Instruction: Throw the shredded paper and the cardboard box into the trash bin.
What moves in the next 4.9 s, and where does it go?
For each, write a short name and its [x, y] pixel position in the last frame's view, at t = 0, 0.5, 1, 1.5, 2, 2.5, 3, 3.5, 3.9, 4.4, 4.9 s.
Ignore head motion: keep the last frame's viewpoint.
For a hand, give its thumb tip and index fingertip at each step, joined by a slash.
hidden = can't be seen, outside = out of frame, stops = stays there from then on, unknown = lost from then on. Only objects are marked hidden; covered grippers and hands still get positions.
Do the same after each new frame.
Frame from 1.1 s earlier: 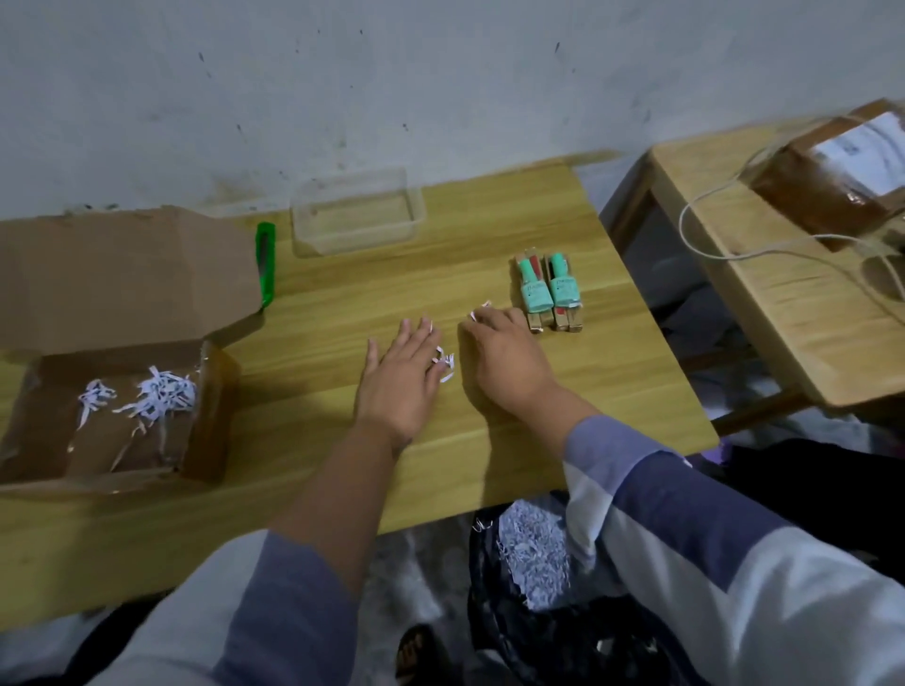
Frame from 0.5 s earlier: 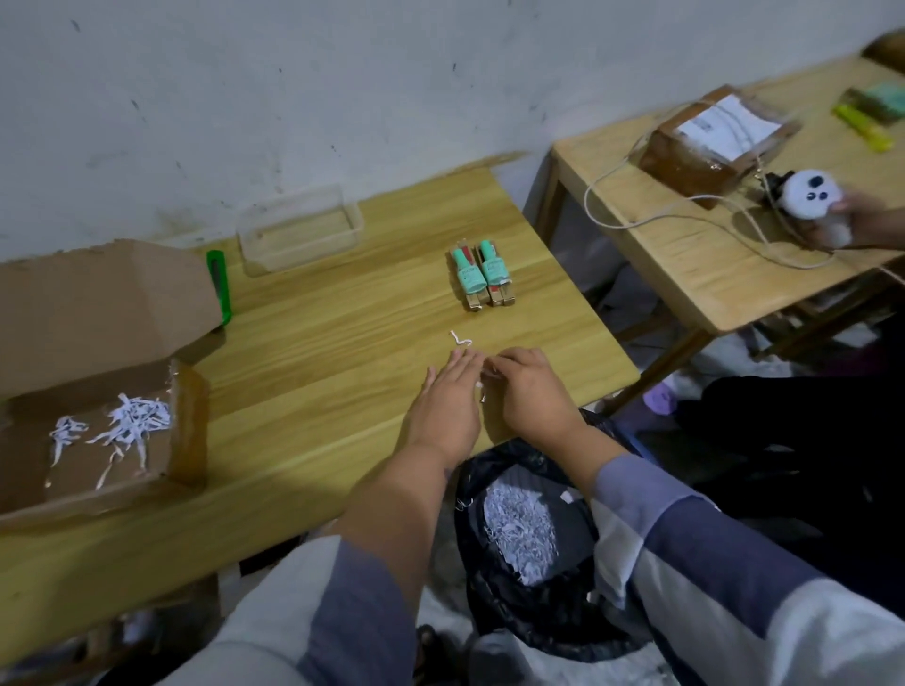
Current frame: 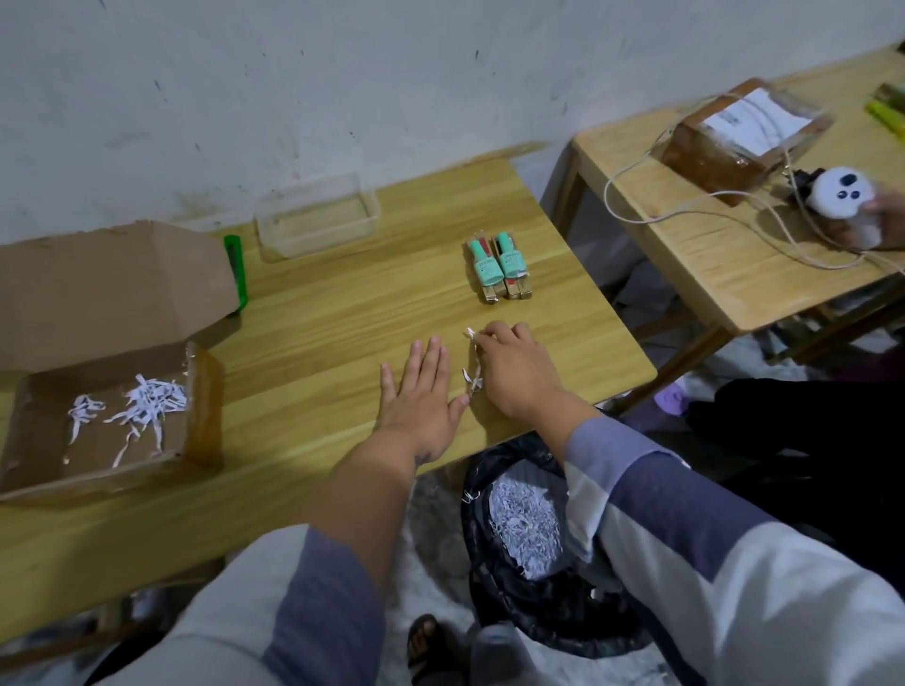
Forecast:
white shredded paper scraps: [474, 376] [500, 389] [587, 451] hidden hidden hidden hidden hidden hidden hidden hidden
open cardboard box: [113, 375] [113, 375] [113, 375] [113, 375] [113, 375] [113, 375] [100, 385] [134, 358] [275, 344] [598, 435] [658, 541]
left hand: [464, 389]/[443, 344] [463, 390]/[443, 345] [463, 389]/[443, 344] [465, 390]/[445, 346] [465, 393]/[447, 348] [293, 400]/[289, 370] [28, 451]/[25, 407] [43, 403]/[24, 342] [186, 389]/[168, 321] [532, 485]/[510, 407] [606, 557]/[595, 500]
right hand: [480, 364]/[477, 332] [517, 389]/[502, 386] [613, 460]/[594, 444] [608, 497]/[603, 487] [622, 449]/[604, 439] [410, 365]/[392, 355] [171, 390]/[172, 341] [203, 358]/[199, 295] [340, 354]/[342, 284] [688, 471]/[695, 389] [735, 587]/[740, 530]

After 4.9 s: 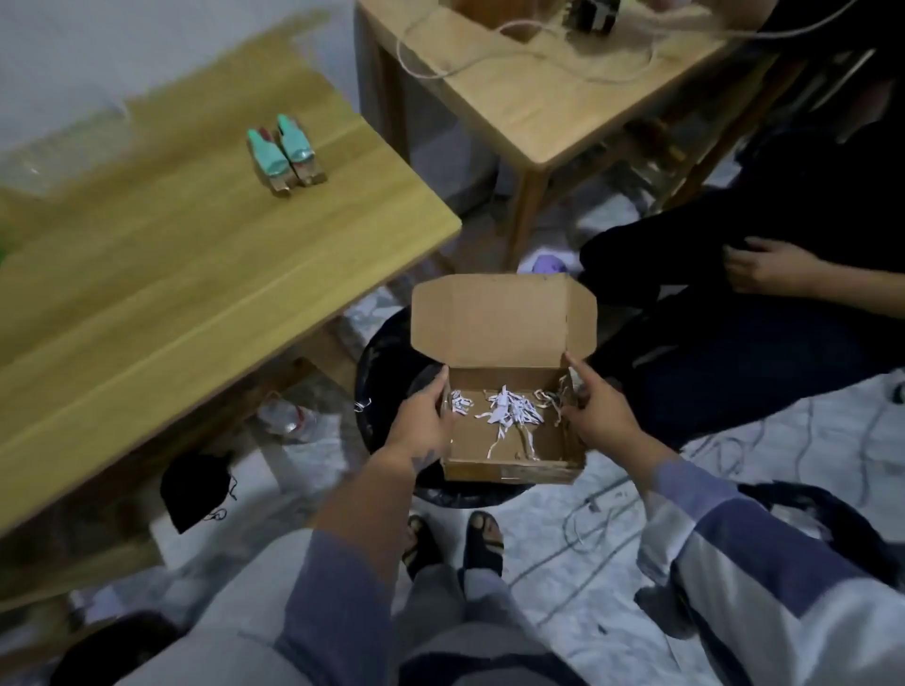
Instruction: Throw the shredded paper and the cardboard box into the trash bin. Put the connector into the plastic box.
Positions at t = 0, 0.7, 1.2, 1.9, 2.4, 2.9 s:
open cardboard box: [509, 385] [457, 417] [447, 429] [447, 429] hidden hidden
mint green connector pack: [284, 153] [284, 153] [284, 153] [284, 153] [276, 142] [75, 95]
left hand: [453, 407]/[440, 363] [439, 419]/[428, 407] [391, 345]/[399, 338] [85, 228]/[83, 205] [55, 173]/outside [63, 160]/outside
right hand: [564, 398]/[566, 352] [485, 415]/[482, 404] [471, 346]/[463, 328] [269, 186]/[282, 157] [263, 163]/[305, 129] [92, 114]/[78, 66]

